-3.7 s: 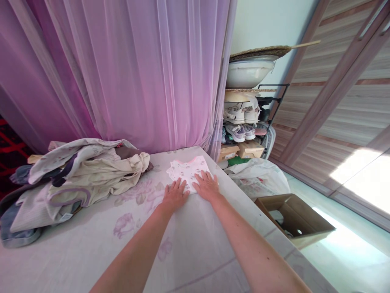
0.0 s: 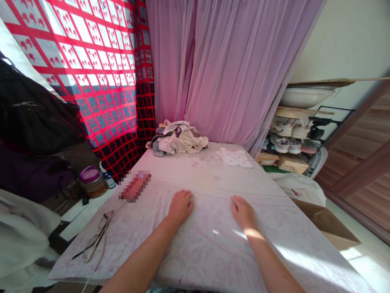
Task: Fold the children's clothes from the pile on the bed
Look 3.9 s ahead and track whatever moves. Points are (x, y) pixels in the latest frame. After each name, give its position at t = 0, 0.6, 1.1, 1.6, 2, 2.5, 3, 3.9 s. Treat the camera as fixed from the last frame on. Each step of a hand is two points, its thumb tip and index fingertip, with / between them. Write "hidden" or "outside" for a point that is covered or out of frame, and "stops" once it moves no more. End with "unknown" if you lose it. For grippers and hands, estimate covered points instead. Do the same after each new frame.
white T-shirt with dark sleeves: (178, 130) (178, 130) (178, 130) (178, 130) (178, 130) (178, 130) (178, 130) (197, 137)
left hand: (192, 202)/(194, 196) (190, 194)/(192, 195) (182, 186)/(185, 185) (182, 184)/(184, 185) (184, 186)/(186, 187) (179, 169)/(179, 166) unknown
right hand: (233, 202)/(229, 198) (236, 203)/(232, 200) (236, 203)/(232, 200) (235, 204)/(231, 200) (218, 184)/(215, 182) (215, 183)/(210, 184) (215, 182)/(210, 183) (216, 181)/(212, 179)

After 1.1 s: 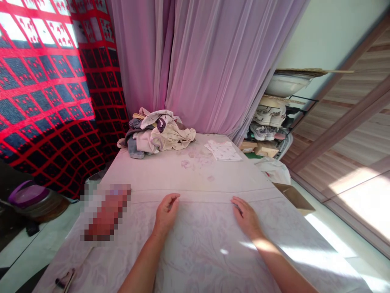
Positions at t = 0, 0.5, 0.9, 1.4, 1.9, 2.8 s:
white T-shirt with dark sleeves: (160, 123) (160, 123) (160, 123) (160, 123) (160, 123) (192, 137)
left hand: (177, 201)/(179, 197) (177, 199)/(177, 198) (179, 201)/(180, 200) (169, 177)/(167, 172) unknown
right hand: (236, 207)/(230, 202) (234, 209)/(229, 202) (215, 188)/(210, 185) (212, 188)/(206, 188) (212, 186)/(206, 188) (213, 185)/(208, 183)

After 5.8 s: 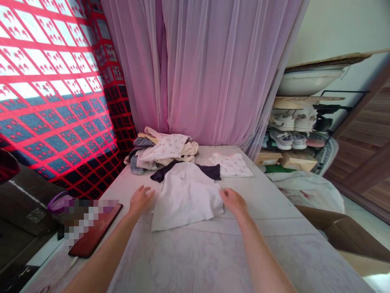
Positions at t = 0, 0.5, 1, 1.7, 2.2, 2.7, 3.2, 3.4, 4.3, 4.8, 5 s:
white T-shirt with dark sleeves: (186, 194) (188, 194) (194, 209) (193, 211) (194, 212) (195, 212) (196, 213) (196, 213) (193, 213) (190, 212) (187, 214)
left hand: (153, 191)/(152, 190) (157, 203)/(157, 205) (158, 215)/(156, 212) (161, 201)/(164, 202) stops
right hand: (221, 191)/(222, 193) (226, 196)/(226, 198) (234, 215)/(235, 215) (224, 178)/(225, 176) (224, 170)/(224, 171) (226, 172)/(227, 173) (217, 170)/(221, 170) (217, 169)/(216, 169) (202, 170)/(203, 166) (173, 173)/(171, 172) (162, 174)/(159, 174)

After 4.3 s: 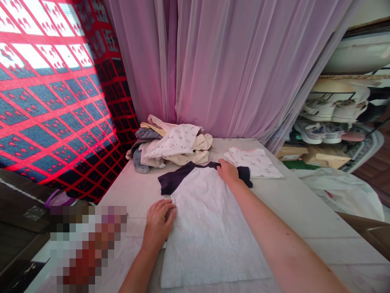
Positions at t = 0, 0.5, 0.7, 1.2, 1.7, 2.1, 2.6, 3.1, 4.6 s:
white T-shirt with dark sleeves: (211, 221) (208, 222) (204, 224) (209, 220) (205, 220) (206, 221) (212, 222) (211, 224) (209, 213)
left hand: (173, 210)/(175, 209) (172, 210)/(175, 210) (171, 210)/(174, 210) (170, 208)/(174, 210) (172, 211)/(175, 210) (167, 208)/(170, 204) (164, 171)/(159, 174) (156, 173)/(154, 175) (194, 224)/(190, 205)
right hand: (218, 167)/(218, 163) (185, 172)/(182, 170) (171, 173)/(166, 172) (174, 173)/(168, 172) (189, 162)/(188, 161) (186, 170)/(183, 170) (190, 167)/(186, 166) (186, 169)/(184, 165) (231, 215)/(231, 202)

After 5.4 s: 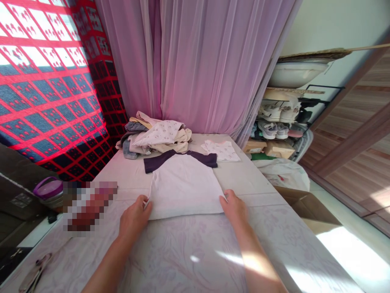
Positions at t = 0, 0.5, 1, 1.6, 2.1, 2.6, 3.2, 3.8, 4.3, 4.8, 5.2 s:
left hand: (150, 202)/(147, 202) (175, 190)/(176, 181) (173, 191)/(170, 181) (166, 187)/(163, 179) (152, 175)/(153, 170) (168, 186)/(165, 177) (169, 190)/(164, 181) (171, 199)/(169, 187) stops
right hand: (222, 196)/(223, 194) (205, 187)/(203, 179) (197, 189)/(198, 180) (203, 189)/(204, 180) unknown

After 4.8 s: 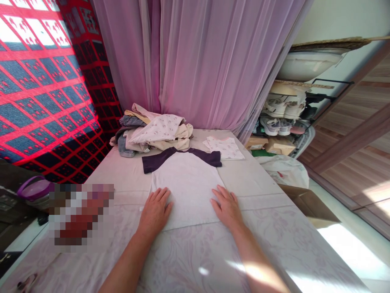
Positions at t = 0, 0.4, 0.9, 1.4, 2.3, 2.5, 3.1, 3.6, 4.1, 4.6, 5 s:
white T-shirt with dark sleeves: (185, 186) (187, 186) (184, 186) (181, 187) (175, 190) (174, 190) (175, 188) (177, 188) stops
left hand: (170, 203)/(171, 193) (170, 203)/(171, 193) (171, 203)/(170, 193) (170, 203)/(170, 193) (199, 209)/(201, 196) (200, 209)/(198, 196) (202, 213)/(204, 202) (192, 190)/(193, 179) (197, 197)/(198, 187) stops
right hand: (214, 199)/(212, 190) (228, 198)/(231, 195) (213, 196)/(211, 194) (215, 166)/(217, 169) (186, 163)/(183, 162) (200, 162)/(198, 164) (215, 209)/(211, 196) (206, 175)/(202, 170) (187, 161)/(189, 155) (178, 158)/(179, 156) (181, 156)/(182, 158)

